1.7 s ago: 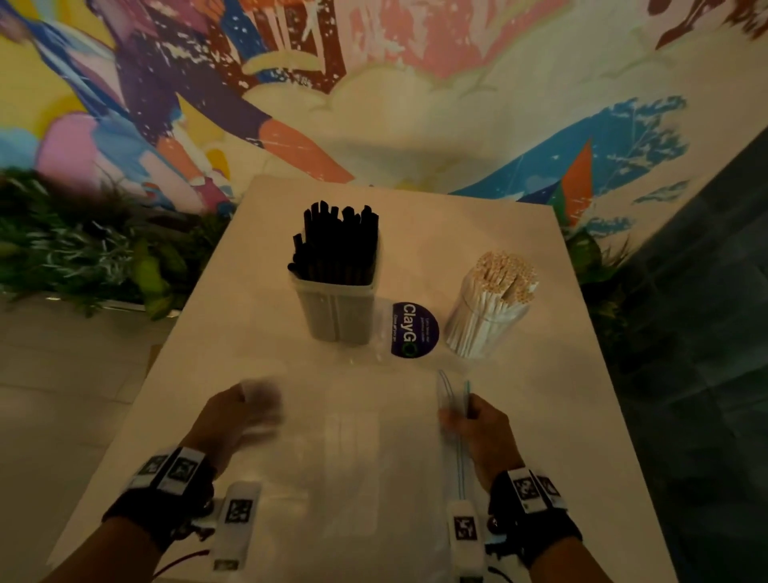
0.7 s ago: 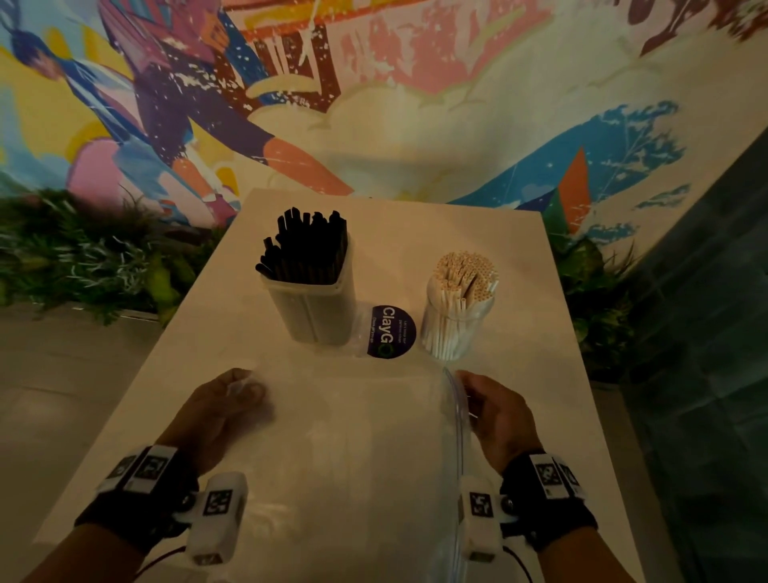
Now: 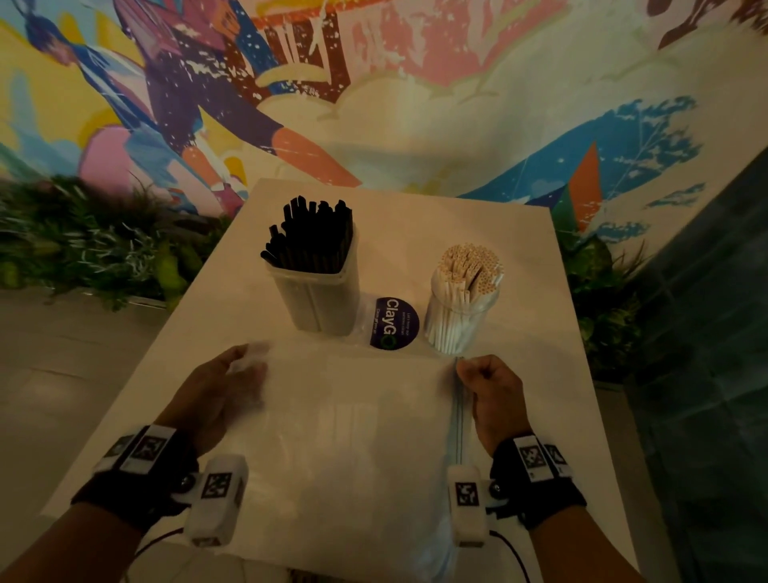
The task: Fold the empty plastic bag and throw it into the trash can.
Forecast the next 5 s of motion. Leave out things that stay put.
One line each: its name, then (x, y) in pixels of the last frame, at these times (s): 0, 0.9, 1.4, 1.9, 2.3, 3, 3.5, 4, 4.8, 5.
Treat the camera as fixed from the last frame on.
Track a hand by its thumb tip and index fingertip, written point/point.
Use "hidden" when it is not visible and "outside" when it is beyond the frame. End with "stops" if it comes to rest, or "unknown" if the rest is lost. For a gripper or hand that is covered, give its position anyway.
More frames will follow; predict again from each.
clear plastic zip bag: (348, 451) (339, 477) (324, 420) (290, 386) (311, 413) (343, 427) (364, 406) (382, 403) (376, 403) (379, 428)
left hand: (262, 365)/(269, 350) (265, 364)/(252, 371) (255, 402)/(254, 386) (210, 322)/(212, 307) (240, 335)/(253, 326) (253, 340)/(257, 332) (281, 382)/(303, 353) (304, 367)/(319, 341) (280, 350)/(296, 346) (261, 360)/(296, 340)
right hand: (459, 364)/(464, 372) (464, 387)/(458, 376) (383, 309)/(389, 321) (409, 362)/(403, 339) (431, 381)/(426, 362) (479, 341)/(473, 330) (447, 381)/(454, 372) (479, 389)/(468, 381) (501, 377)/(498, 382) (496, 375)/(468, 384)

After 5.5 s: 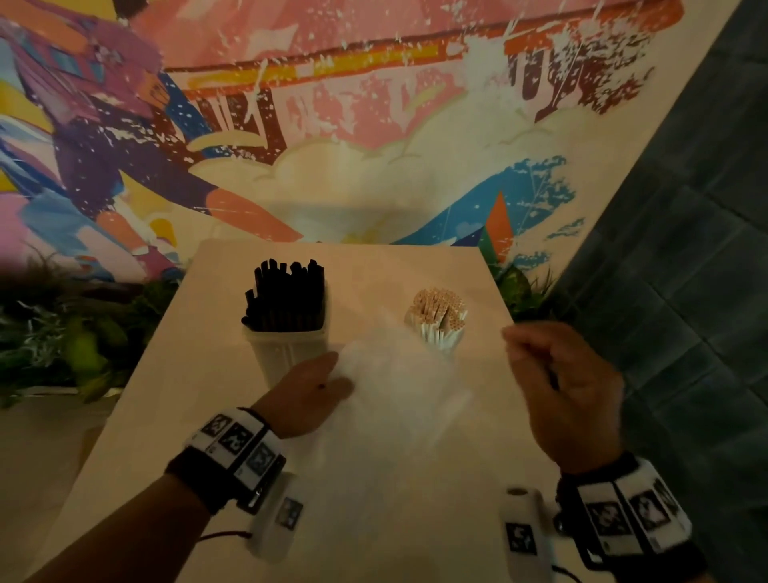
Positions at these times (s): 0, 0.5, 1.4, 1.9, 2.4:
clear plastic zip bag: (378, 427) (381, 429) (366, 470) (378, 423) (337, 420)
left hand: (366, 379)/(365, 367) (365, 378)/(377, 361) (332, 396)/(332, 402) (357, 433)/(363, 396) (311, 435)/(334, 398)
right hand: (509, 349)/(493, 333) (398, 404)/(389, 389) (434, 427)/(423, 421) (460, 425)/(448, 357) (356, 441)/(349, 406)

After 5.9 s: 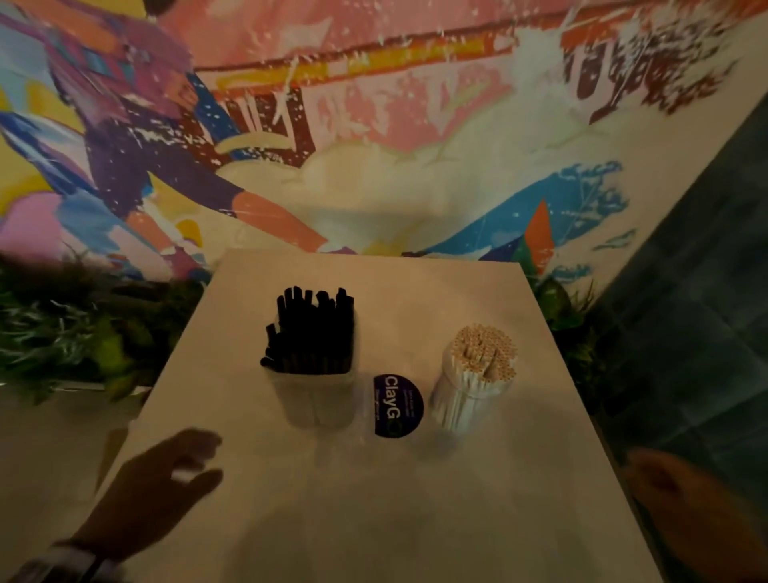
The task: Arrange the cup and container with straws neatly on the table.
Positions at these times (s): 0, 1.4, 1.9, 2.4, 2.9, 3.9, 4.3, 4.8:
container of black straws: (313, 361) (335, 311) (345, 263) (355, 237) (359, 231) (359, 223) stops
clear cup of white straws: (473, 377) (432, 313) (420, 273) (410, 249) (412, 243) (416, 234) (418, 234) (426, 235)

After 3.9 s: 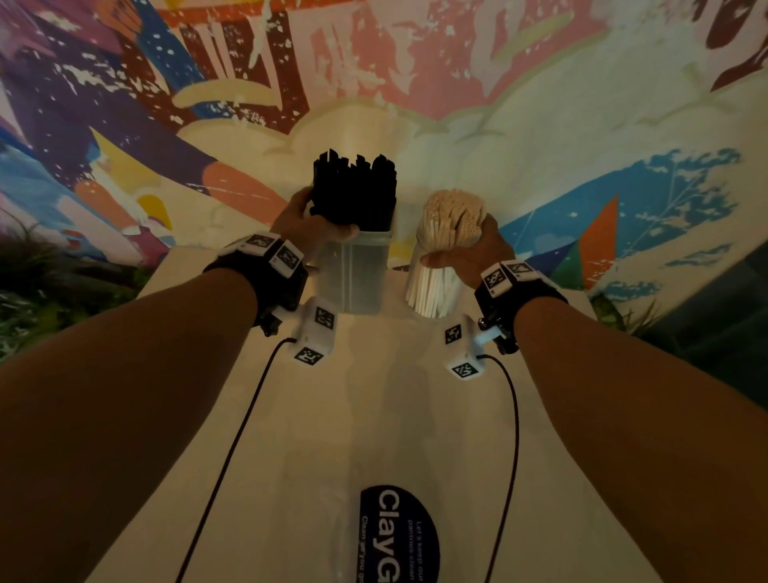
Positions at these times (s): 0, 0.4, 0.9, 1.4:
clear cup of white straws: (444, 252) (447, 252) (460, 253) (460, 252)
right hand: (423, 258)/(477, 218) (425, 259)/(480, 222) (443, 261)/(499, 223) (442, 262)/(496, 222)

